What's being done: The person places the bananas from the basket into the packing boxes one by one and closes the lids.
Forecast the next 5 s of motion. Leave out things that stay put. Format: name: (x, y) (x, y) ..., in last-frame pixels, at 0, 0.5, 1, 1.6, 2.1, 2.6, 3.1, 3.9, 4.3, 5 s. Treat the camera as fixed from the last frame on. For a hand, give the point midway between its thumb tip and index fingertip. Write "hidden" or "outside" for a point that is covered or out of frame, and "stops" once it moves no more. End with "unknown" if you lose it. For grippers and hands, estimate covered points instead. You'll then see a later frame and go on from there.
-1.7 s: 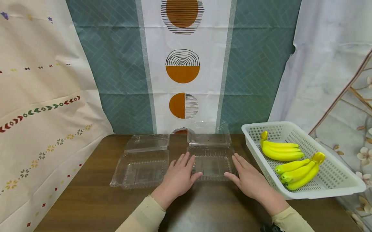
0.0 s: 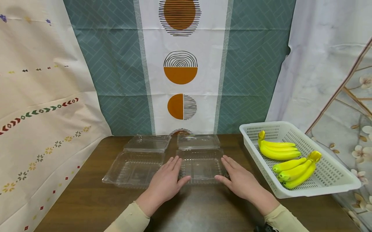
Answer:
right hand: (217, 168) (214, 168) (215, 168) (214, 168) (217, 168) (219, 165) (225, 159) (242, 152) (254, 146) (272, 141)

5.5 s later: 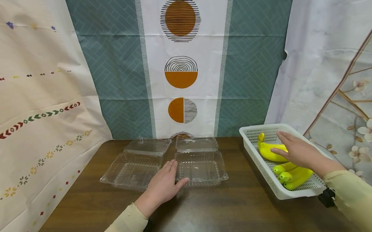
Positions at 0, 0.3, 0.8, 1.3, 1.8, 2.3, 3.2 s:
yellow banana bunch: (295, 175) (295, 175) (295, 175) (295, 175) (295, 175) (295, 175) (301, 180)
right hand: (274, 143) (275, 144) (278, 145) (277, 149) (276, 152) (275, 153) (279, 158)

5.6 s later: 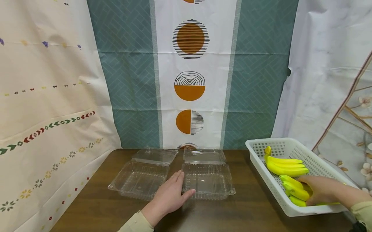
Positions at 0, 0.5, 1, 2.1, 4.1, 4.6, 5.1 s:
yellow banana bunch: (301, 193) (302, 192) hidden (297, 172) (279, 152) (266, 152) (254, 150)

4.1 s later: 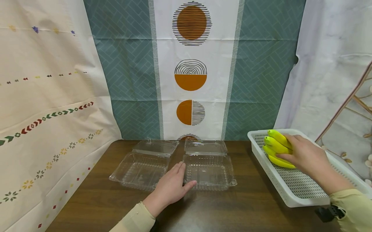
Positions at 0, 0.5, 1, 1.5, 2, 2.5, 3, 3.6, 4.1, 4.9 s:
yellow banana bunch: (281, 145) (268, 145) (256, 143) (242, 143) (229, 147) (219, 152) (211, 155) (207, 159) (204, 162) (201, 165)
right hand: (279, 146) (266, 146) (253, 142) (241, 143) (228, 146) (218, 151) (210, 154) (206, 158) (204, 162) (201, 164)

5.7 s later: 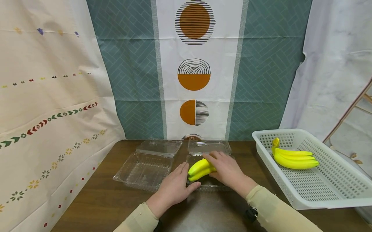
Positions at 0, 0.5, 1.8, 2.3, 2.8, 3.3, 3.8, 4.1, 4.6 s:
left hand: (192, 175) (192, 174) (191, 171) (190, 168) (191, 161) (192, 156) (192, 152) (192, 151) (193, 148)
right hand: (204, 166) (206, 165) (208, 164) (211, 160) (218, 157) (222, 154) (226, 151) (227, 149) (227, 148)

